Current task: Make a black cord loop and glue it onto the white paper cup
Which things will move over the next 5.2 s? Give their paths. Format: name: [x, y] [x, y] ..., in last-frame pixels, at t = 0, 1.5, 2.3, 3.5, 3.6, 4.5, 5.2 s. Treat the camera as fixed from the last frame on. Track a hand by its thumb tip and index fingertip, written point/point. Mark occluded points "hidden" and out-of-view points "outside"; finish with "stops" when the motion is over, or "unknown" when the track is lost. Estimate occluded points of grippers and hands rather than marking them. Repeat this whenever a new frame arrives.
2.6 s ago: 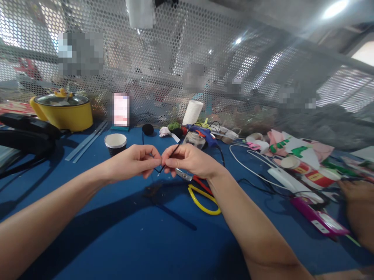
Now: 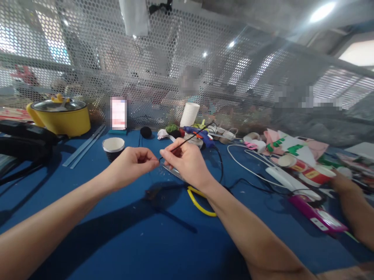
black cord: [182, 143] [181, 141] [177, 143] [179, 142] [179, 142] [186, 162] [174, 186]
left hand: [161, 162]/[156, 168] [160, 157]/[156, 162] [160, 159]/[158, 162] [161, 161]/[158, 164] [160, 161]/[158, 164] [158, 153]/[154, 158] [158, 153]/[154, 159]
right hand: [160, 152]/[167, 153] [162, 147]/[170, 151] [162, 144]/[168, 151] [164, 143]/[169, 150] [164, 142]/[169, 150] [161, 153]/[163, 161] [156, 163]/[153, 165]

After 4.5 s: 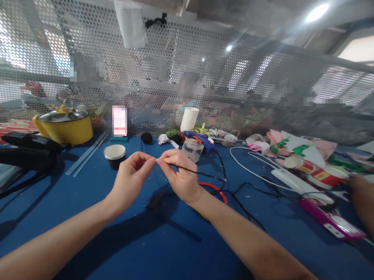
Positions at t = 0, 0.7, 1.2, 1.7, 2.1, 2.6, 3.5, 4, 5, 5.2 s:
black cord: [186, 169] [175, 194] [170, 199] [160, 199] [150, 180] [147, 182] [152, 160] [151, 161] [153, 161] [142, 183]
left hand: [158, 160]/[154, 165] [157, 160]/[155, 166] [156, 160]/[154, 166] [155, 160]/[155, 164] [152, 156]/[150, 160] [153, 157]/[150, 160] [154, 158]/[145, 155] [155, 160]/[151, 157] [160, 162]/[157, 159] [161, 160]/[159, 163]
right hand: [161, 160]/[163, 168] [156, 170]/[153, 173] [157, 172]/[152, 173] [154, 174]/[150, 176] [161, 158]/[158, 151] [155, 161]/[156, 162] [156, 162]/[153, 162] [156, 162]/[152, 162] [158, 159]/[156, 163] [160, 158]/[158, 161]

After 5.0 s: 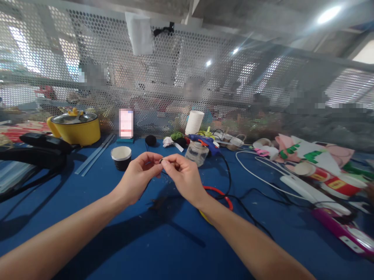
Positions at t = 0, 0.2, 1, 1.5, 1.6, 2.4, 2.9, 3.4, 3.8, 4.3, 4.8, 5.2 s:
black cord: [160, 163] [149, 184] [161, 159] [160, 160] [160, 160] [159, 164] [159, 160] [161, 163] [160, 168] [155, 167] [157, 170] [145, 192]
left hand: [166, 164]/[163, 160] [168, 162]/[165, 164] [163, 159]/[160, 168] [161, 160]/[159, 168] [161, 161]/[159, 168] [163, 165]/[157, 168] [160, 159]/[159, 157] [160, 160]/[161, 162] [157, 165]/[163, 170] [152, 168]/[154, 169] [155, 168]/[156, 168] [158, 169]/[156, 172]
right hand: [164, 161]/[161, 164] [166, 159]/[164, 163] [164, 161]/[158, 160] [163, 161]/[157, 160] [163, 161]/[158, 160] [161, 162]/[162, 167] [162, 162]/[160, 165] [162, 164]/[161, 169] [163, 171]/[161, 175] [163, 178]/[158, 182] [164, 178]/[159, 182] [164, 169]/[164, 160]

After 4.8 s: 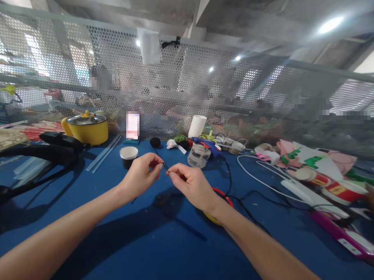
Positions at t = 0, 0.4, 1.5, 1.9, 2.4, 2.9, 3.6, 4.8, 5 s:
black cord: [164, 166] [153, 185] [152, 192] [152, 189] [157, 192] [174, 194] [155, 185] [163, 182] [165, 186]
scissors with red and yellow handles: [216, 195] [216, 195] [216, 195] [201, 188] [201, 185] [202, 182] [206, 164] [186, 185] [186, 186]
left hand: [162, 165]/[163, 165] [165, 165]/[163, 168] [165, 167]/[160, 171] [163, 163]/[158, 168] [164, 165]/[160, 169] [173, 208]/[173, 213] [164, 162]/[159, 166] [162, 156]/[159, 160] [166, 160]/[163, 164]
right hand: [171, 173]/[166, 177] [170, 166]/[170, 158] [188, 169]/[186, 167] [209, 200]/[199, 185] [207, 197]/[202, 183] [207, 195]/[202, 178] [196, 172]/[195, 165] [189, 195]/[175, 191] [181, 200]/[174, 189]

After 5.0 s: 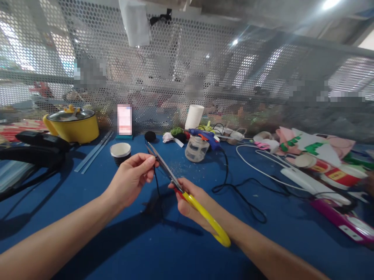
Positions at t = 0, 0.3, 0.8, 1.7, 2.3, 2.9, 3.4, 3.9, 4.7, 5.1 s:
black cord: [158, 187] [161, 192] [164, 194] [152, 202] [151, 197] [163, 174] [163, 173] [143, 187] [127, 171] [128, 170]
scissors with red and yellow handles: [181, 189] [182, 190] [181, 189] [192, 182] stops
blue crochet hook: [179, 226] [179, 226] [179, 226] [179, 226] [179, 226] [179, 226] [179, 226] [179, 226] [159, 207] [160, 149]
left hand: [158, 158]/[155, 162] [160, 160]/[157, 165] [160, 161]/[157, 167] [171, 174]/[164, 178] [169, 173]/[162, 178] [167, 172]/[164, 170] [164, 172]/[164, 173] [161, 164]/[158, 165] [142, 146]/[139, 147] [144, 148]/[140, 150]
right hand: [176, 204]/[169, 189] [171, 202]/[170, 188] [170, 196]/[171, 188] [171, 181]/[167, 174] [167, 175]/[165, 178] [168, 173]/[169, 175] [165, 171]/[168, 174] [166, 180]/[165, 175] [162, 208]/[163, 189] [161, 153]/[168, 149]

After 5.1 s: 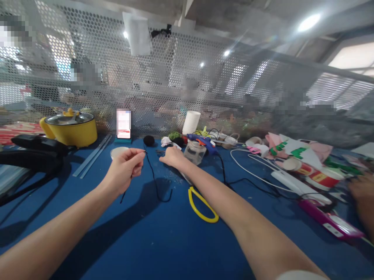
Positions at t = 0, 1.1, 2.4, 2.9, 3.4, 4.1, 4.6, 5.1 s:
black cord: [132, 175] [139, 181] stops
blue hot glue gun: [202, 142] [204, 142] hidden [189, 168] stops
left hand: [148, 153]/[143, 155] [156, 160]/[152, 161] stops
right hand: [160, 158]/[167, 154] [201, 141]/[206, 148] unknown

